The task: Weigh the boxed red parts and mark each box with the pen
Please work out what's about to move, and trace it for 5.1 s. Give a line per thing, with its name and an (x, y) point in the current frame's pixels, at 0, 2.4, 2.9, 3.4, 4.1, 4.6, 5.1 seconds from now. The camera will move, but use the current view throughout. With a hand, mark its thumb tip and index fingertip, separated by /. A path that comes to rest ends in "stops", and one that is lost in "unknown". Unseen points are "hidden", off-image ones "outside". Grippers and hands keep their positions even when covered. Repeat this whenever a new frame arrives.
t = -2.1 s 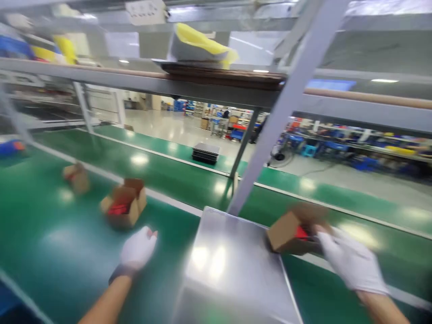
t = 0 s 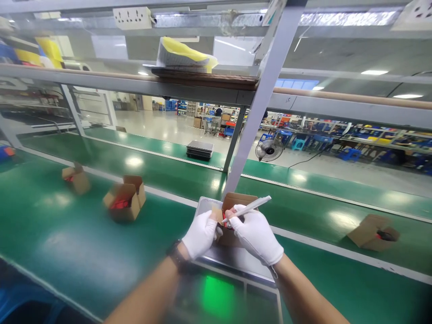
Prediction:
white pen: (248, 208) hidden hidden hidden (306, 272) (343, 272) (266, 222)
cardboard box of red parts: (233, 219) (124, 208) stops
cardboard box of red parts: (373, 234) (373, 234) (289, 203) (285, 200) (236, 223) (236, 223) (238, 219)
left hand: (218, 212)/(222, 224) (117, 232)/(113, 240) unknown

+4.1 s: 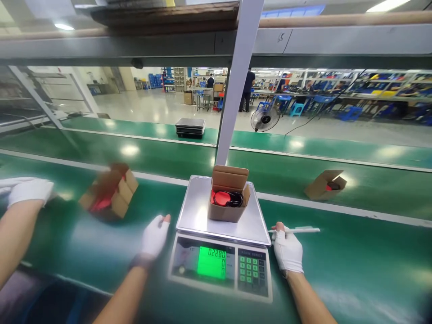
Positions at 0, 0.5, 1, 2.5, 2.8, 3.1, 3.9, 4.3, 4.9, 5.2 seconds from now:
white pen: (296, 230) (330, 231) (251, 193) (342, 201) hidden hidden hidden (292, 223) (255, 221) (249, 205)
cardboard box of red parts: (228, 196) (228, 196) (228, 192) (229, 194) (185, 171) (135, 195) (114, 186) stops
cardboard box of red parts: (326, 185) (326, 185) (326, 185) (326, 185) (326, 185) (236, 166) (214, 202) (214, 202) (214, 200) (212, 196)
left hand: (169, 216)/(164, 228) (181, 191)/(180, 199) (205, 186)/(210, 199) (211, 192)/(208, 185) (191, 187)/(183, 178) (139, 203)/(132, 199) (153, 211)/(151, 215) (160, 219)/(159, 223) (196, 199)/(187, 209) (188, 190)/(193, 203)
right hand: (278, 223)/(272, 229) (273, 210)/(268, 212) (224, 190)/(223, 199) (298, 178)/(291, 176) (258, 169)/(261, 170) (251, 166)/(249, 169) (267, 210)/(266, 207) (275, 221)/(270, 231) (219, 212)/(215, 210) (211, 200)/(211, 204)

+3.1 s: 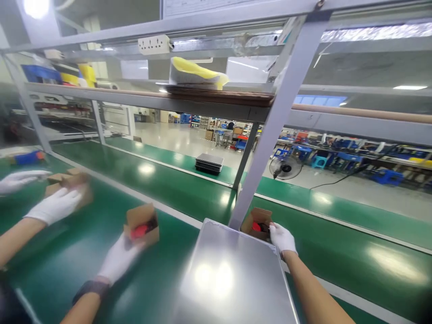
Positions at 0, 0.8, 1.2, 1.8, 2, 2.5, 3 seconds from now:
white pen: hidden hidden outside outside (282, 297) (238, 252) (240, 254)
cardboard box of red parts: (142, 227) (125, 210) stops
cardboard box of red parts: (258, 225) (226, 261) (226, 261) (227, 262) (224, 256) stops
left hand: (143, 239)/(137, 231) (154, 253)/(150, 257) (159, 268)/(155, 272) (211, 260)/(198, 269) (203, 245)/(205, 262) stops
right hand: (271, 223)/(268, 226) (296, 297)/(293, 289) (307, 320)/outside (242, 294)/(235, 287) (233, 270)/(230, 274) (213, 254)/(212, 271) (213, 251)/(215, 273)

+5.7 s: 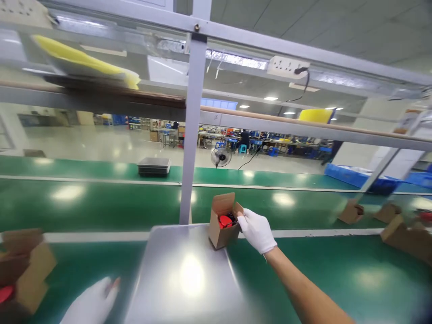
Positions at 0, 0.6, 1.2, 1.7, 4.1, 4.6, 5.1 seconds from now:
white pen: hidden (262, 295) (269, 254) (195, 238) hidden hidden hidden
cardboard box of red parts: (225, 221) (189, 246) (189, 246) (185, 243) (9, 294) outside outside
left hand: (118, 284)/(108, 302) (108, 302)/outside (119, 278)/(119, 293) (156, 251)/(163, 258) outside (95, 290)/(90, 303) unknown
right hand: (238, 213)/(238, 221) (239, 274)/(236, 272) (242, 248)/(237, 258) (172, 248)/(174, 261) unknown

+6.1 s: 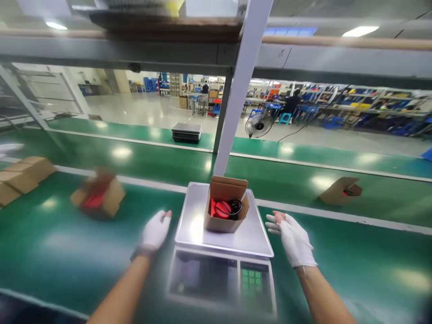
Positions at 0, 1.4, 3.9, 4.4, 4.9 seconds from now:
white pen: hidden (265, 218) hidden hidden (295, 260)
cardboard box of red parts: (226, 206) (222, 205) (89, 228) (73, 222) (73, 222)
cardboard box of red parts: (341, 192) (341, 192) hidden hidden (223, 211)
left hand: (169, 217)/(165, 228) (205, 203)/(209, 215) (89, 239)/(77, 232) (142, 227)/(138, 239) (153, 237)/(146, 250)
right hand: (276, 216)/(272, 214) (233, 213)/(230, 218) unknown

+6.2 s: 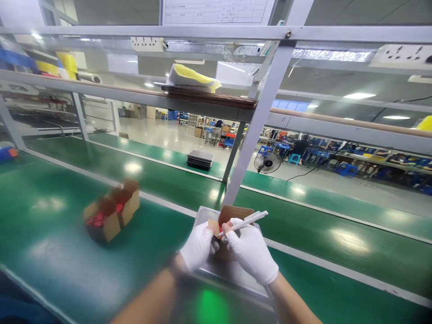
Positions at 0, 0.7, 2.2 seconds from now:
cardboard box of red parts: (231, 231) (231, 230) (222, 237)
right hand: (226, 223)/(226, 236) (226, 224)/(227, 237) (252, 242)/(246, 232)

